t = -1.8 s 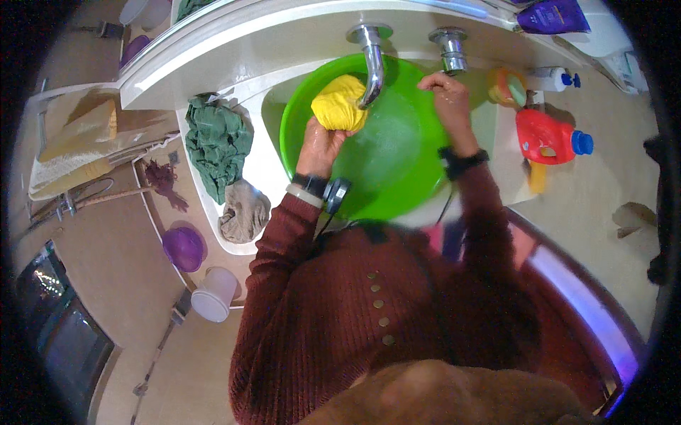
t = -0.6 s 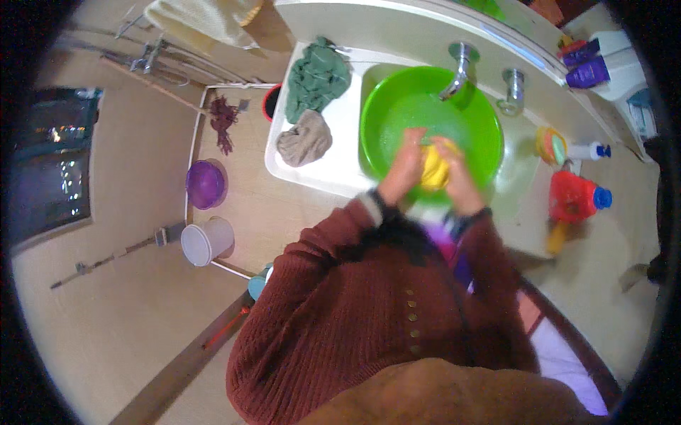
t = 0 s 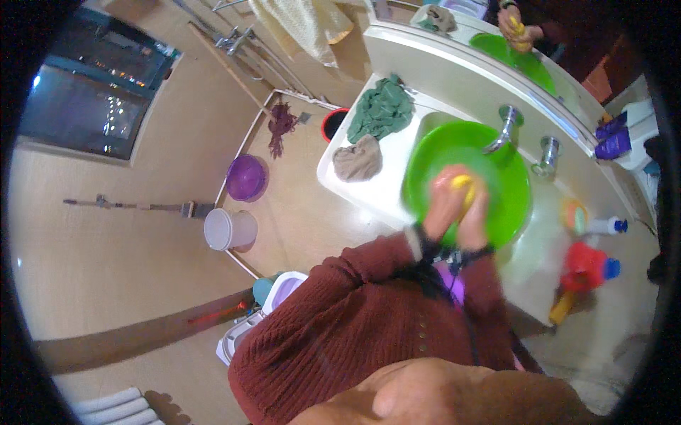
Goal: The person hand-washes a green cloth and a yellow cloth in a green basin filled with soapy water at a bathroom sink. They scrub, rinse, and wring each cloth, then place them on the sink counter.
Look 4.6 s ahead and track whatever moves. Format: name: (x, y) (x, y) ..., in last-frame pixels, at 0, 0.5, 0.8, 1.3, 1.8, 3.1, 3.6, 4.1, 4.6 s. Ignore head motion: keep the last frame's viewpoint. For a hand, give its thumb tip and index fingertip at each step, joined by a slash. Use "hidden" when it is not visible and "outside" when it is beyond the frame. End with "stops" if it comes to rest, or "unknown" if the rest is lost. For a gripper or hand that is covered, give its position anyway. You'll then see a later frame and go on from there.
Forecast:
yellow printed cloth: (464, 189) (473, 200) (488, 224) (459, 192) (427, 161) (254, 177) (258, 133) (271, 91) (254, 88)
cream towel: (303, 27) (303, 27) (303, 27) hidden hidden (253, 38) (244, 26) stops
left hand: (462, 184)/(466, 177) (473, 196)/(475, 189) (491, 222)/(490, 217) (474, 235)/(477, 230) (405, 149)/(407, 130) (231, 174)/(234, 169) (231, 127)/(233, 122) (224, 99)/(231, 94) (216, 75)/(236, 67)
right hand: (476, 179)/(466, 173) (489, 189)/(467, 185) (489, 193)/(481, 194) (474, 198)/(467, 202) (425, 138)/(427, 136) (257, 14)/(257, 9) (254, 119)/(256, 117) (267, 49)/(268, 54) (239, 81)/(246, 75)

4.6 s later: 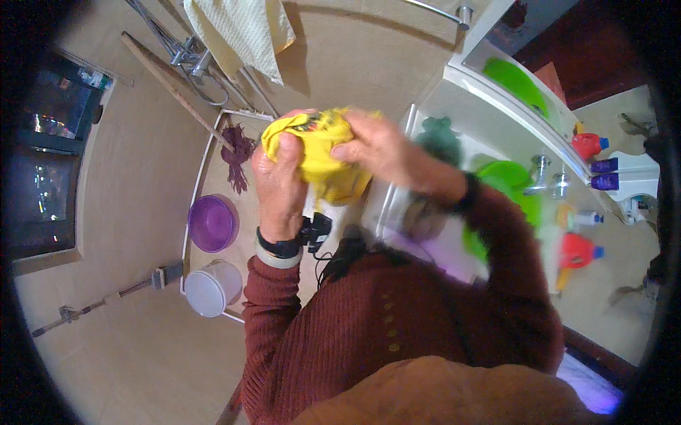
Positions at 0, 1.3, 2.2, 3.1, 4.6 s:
yellow printed cloth: (322, 149) (340, 6) (335, 41) stops
green cloth: (438, 142) (438, 142) (438, 142) (525, 201) (478, 209)
left hand: (282, 134)/(302, 114) outside (350, 105)/(339, 80) (467, 224)/(456, 210) (475, 208)/(463, 204)
right hand: (329, 147)/(329, 133) (486, 141)/(483, 123) (432, 188)/(447, 166) (528, 218)/(534, 194) (469, 212)/(477, 197)

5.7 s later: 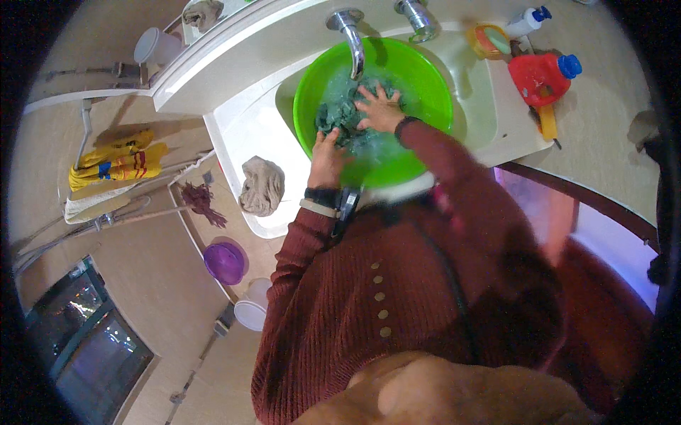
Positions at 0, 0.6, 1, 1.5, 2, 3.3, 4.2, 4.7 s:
green cloth: (353, 113) (344, 115) (363, 107) (352, 129) (357, 118) (364, 104) (347, 118) (353, 114)
left hand: (339, 135)/(332, 126) (331, 114)/(343, 110) (337, 130)/(326, 124) (331, 125)/(341, 126) (344, 121)/(343, 109) (343, 125)/(339, 119) (341, 119)/(346, 113) (336, 130)/(326, 129)
right hand: (358, 126)/(358, 102) (337, 133)/(341, 129) (363, 97)/(369, 82) (348, 123)/(348, 109) (350, 93)/(358, 95) (365, 98)/(372, 80) (344, 109)/(347, 109) (356, 119)/(354, 99)

